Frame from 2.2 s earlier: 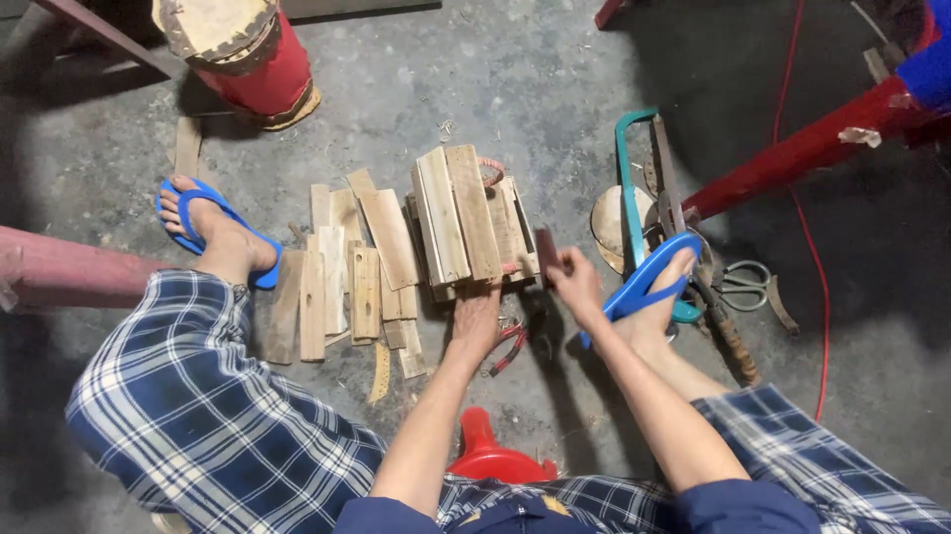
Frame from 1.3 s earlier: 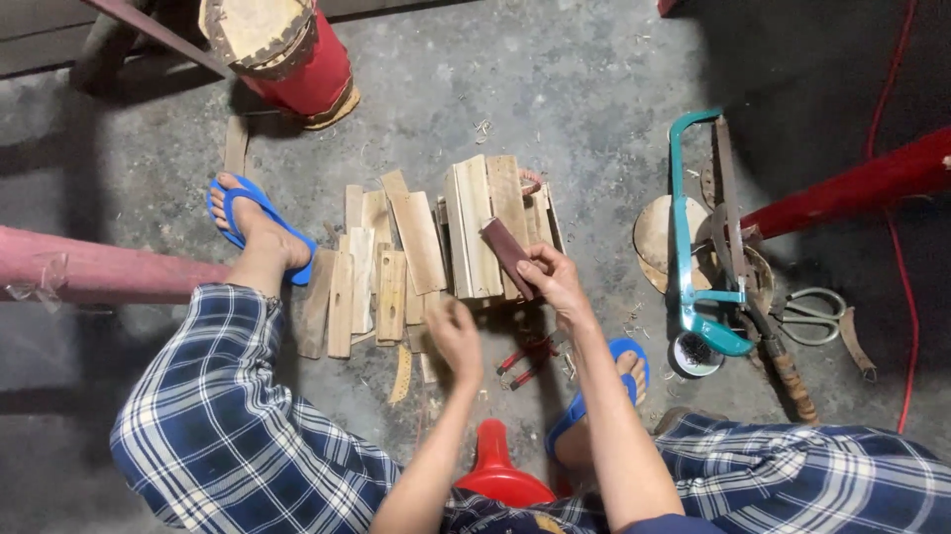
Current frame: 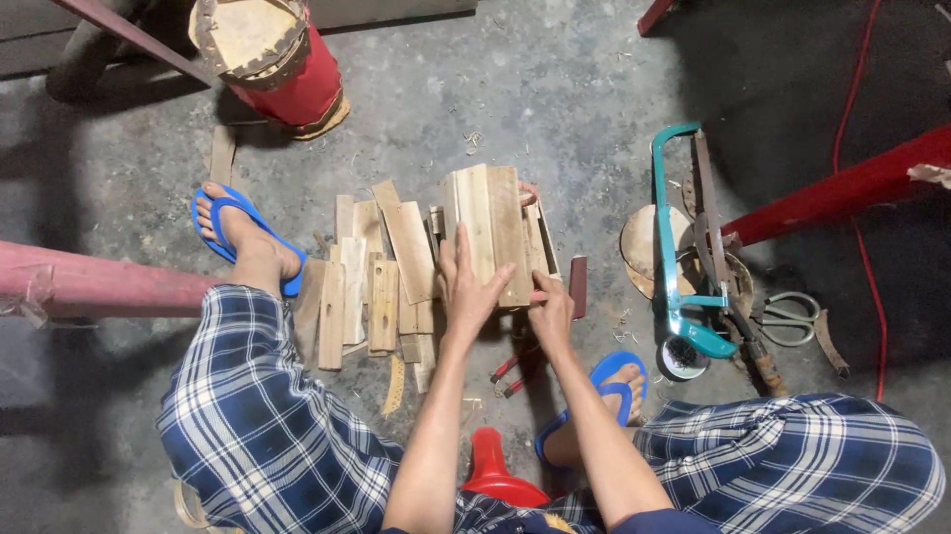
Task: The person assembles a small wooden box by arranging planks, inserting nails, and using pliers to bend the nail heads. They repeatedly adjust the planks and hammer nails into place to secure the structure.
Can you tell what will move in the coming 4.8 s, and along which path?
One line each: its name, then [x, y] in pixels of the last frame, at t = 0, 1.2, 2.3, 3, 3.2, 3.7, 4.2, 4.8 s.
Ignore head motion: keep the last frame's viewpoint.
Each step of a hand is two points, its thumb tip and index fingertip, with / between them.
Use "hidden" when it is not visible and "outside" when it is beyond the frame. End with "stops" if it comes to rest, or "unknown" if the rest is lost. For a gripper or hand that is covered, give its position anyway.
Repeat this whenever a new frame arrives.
left hand: [514, 263]/[459, 222] [490, 304]/[481, 288] [484, 296]/[470, 277] [489, 317]/[481, 309] [483, 316]/[475, 310] [478, 304]/[468, 295] [488, 297]/[474, 277] [487, 300]/[465, 279]
right hand: [527, 293]/[532, 273] [538, 281]/[541, 287] [520, 282]/[528, 287] [527, 283]/[534, 287] [528, 283]/[533, 288] [528, 290]/[533, 293] [532, 287]/[538, 286] [534, 284]/[540, 282]

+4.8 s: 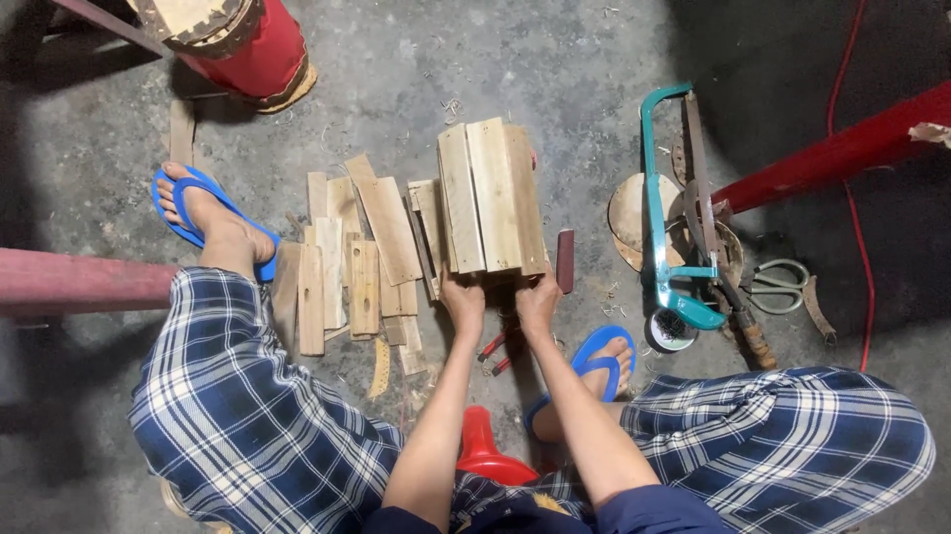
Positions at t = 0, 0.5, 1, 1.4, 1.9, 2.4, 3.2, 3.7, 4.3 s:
wooden slat drum shell: [487, 202] [487, 200] [472, 216] [474, 213] [475, 213] stops
gray-brown wooden plank: [287, 297] [287, 297] [287, 297] [287, 297] [287, 297] [287, 297] [300, 289] [333, 280] [335, 258]
left hand: [474, 284]/[451, 262] [475, 283]/[449, 259] [481, 300]/[464, 277] [469, 298]/[460, 288] [471, 300]/[453, 274] [365, 273]/[323, 266] [345, 275]/[295, 284] [353, 281]/[316, 282] [357, 250]/[324, 248]

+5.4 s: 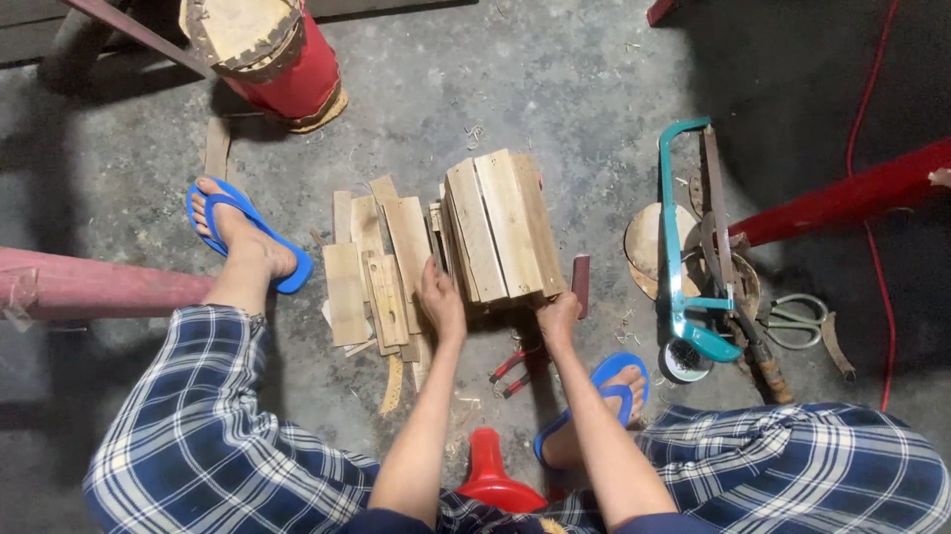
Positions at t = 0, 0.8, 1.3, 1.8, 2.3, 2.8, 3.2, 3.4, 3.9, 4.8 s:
wooden slat drum shell: [501, 230] [502, 239] [497, 237] [499, 234] [499, 234] [494, 231] [496, 233] [494, 231] [497, 233] [519, 219]
small white bowl of nails: [687, 359] [687, 359] [687, 359] [687, 359] [687, 359] [683, 359] [675, 356] [657, 345] [615, 289] [587, 324]
left hand: [444, 275]/[435, 258] [522, 322]/[516, 327] [514, 324]/[514, 325] [515, 319]/[515, 329] [514, 318]/[515, 329] [512, 316]/[510, 328] [513, 315]/[512, 326] [512, 316]/[512, 325] [523, 314]/[519, 319] [524, 281]/[587, 266]
right hand: [537, 290]/[541, 291] [543, 301]/[541, 296] [573, 270]/[576, 261] [538, 242]/[542, 240] [583, 261]/[587, 252] [677, 351]/[662, 369] [675, 370]/[662, 372] [646, 361]/[644, 361] [612, 314]/[616, 314] [638, 374]/[599, 327]

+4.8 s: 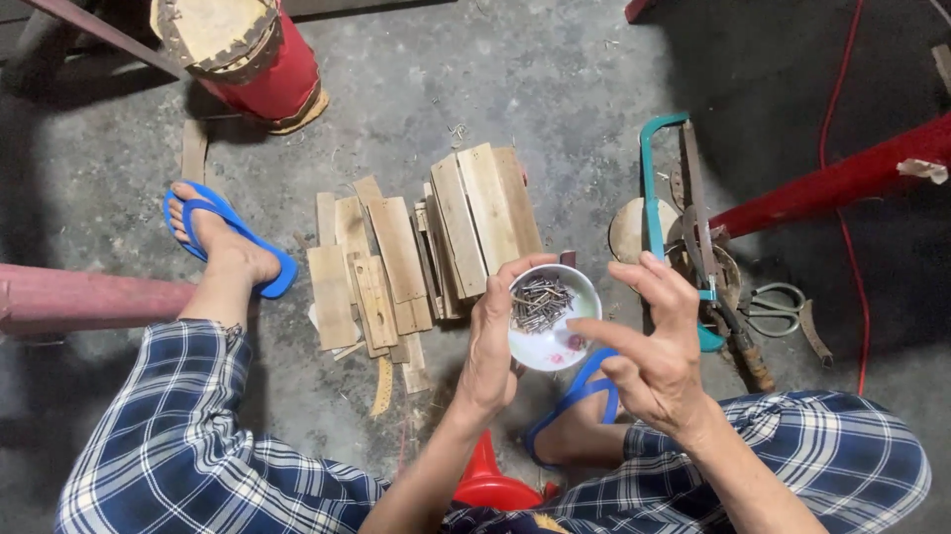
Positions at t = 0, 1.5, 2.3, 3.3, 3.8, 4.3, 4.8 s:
small white bowl of nails: [551, 317] [563, 316] stops
left hand: [492, 275]/[557, 258] [515, 269]/[576, 257] [523, 270]/[582, 256] stops
right hand: [607, 367]/[569, 320] [596, 382]/[557, 332] [617, 384]/[569, 330] [593, 390]/[557, 328] [601, 374]/[557, 308] [609, 389]/[564, 328] [599, 392]/[561, 333]

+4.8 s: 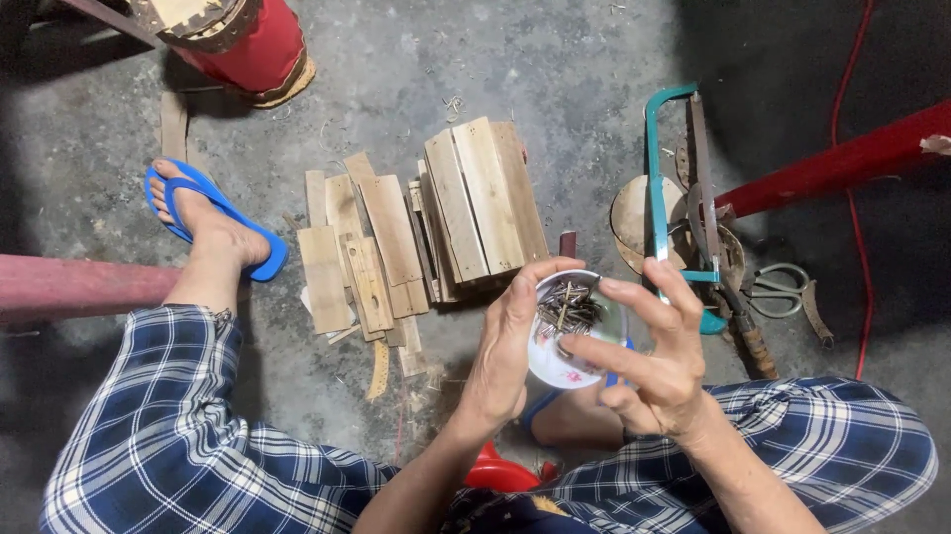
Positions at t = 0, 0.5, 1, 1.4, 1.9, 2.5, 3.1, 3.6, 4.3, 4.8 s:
small white bowl of nails: [574, 328] [577, 331] [578, 327] [573, 317] [595, 302] [604, 278] [599, 289] [600, 286] [595, 302] [595, 302]
left hand: [524, 278]/[591, 263] [523, 284]/[583, 273] [524, 282]/[579, 269] [523, 275]/[572, 265] [561, 261]/[595, 246] [582, 299]/[582, 293] [530, 306]/[533, 297] [523, 316]/[527, 306] [498, 290]/[493, 301] [501, 288]/[497, 300]
right hand: [605, 403]/[564, 337] [588, 404]/[548, 363] [562, 397]/[568, 385] [627, 333]/[621, 335] [598, 300]/[593, 290] [612, 271]/[614, 272] [611, 281]/[612, 280] [597, 288]/[599, 287] [517, 285]/[516, 275] [520, 280]/[518, 274]

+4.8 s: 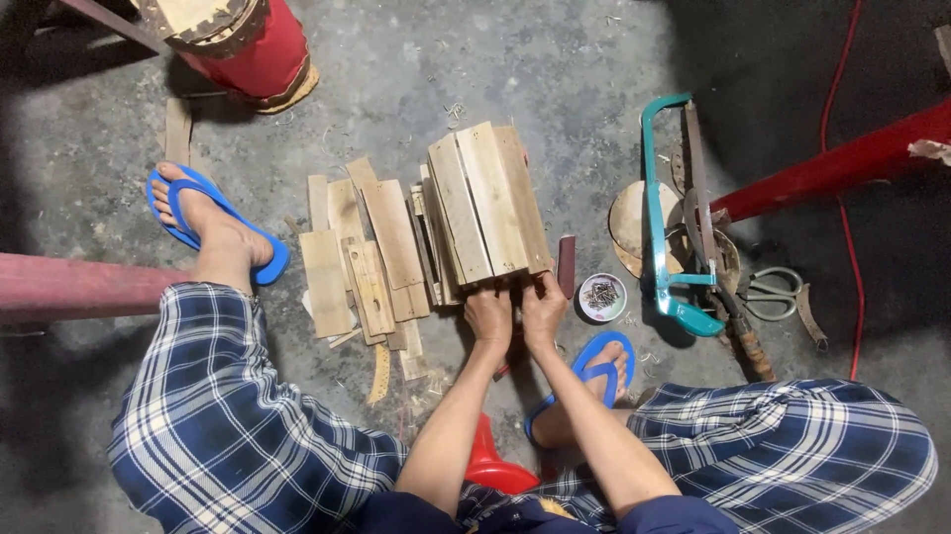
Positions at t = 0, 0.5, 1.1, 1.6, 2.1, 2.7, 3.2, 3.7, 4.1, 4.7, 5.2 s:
red-handled pliers: [560, 328] [560, 328] [560, 328] [560, 328] [525, 348] [564, 367] [546, 347] [535, 311] [533, 307] [531, 317] [544, 321]
right hand: [525, 280]/[523, 274] [528, 288]/[523, 280] [519, 284]/[521, 289] [532, 318]/[540, 316] [498, 349]/[536, 350] [547, 358]/[549, 323] [533, 358]/[543, 332] [524, 320]/[538, 303] [518, 321]/[535, 301] [515, 325]/[528, 317] [520, 323]/[532, 295]

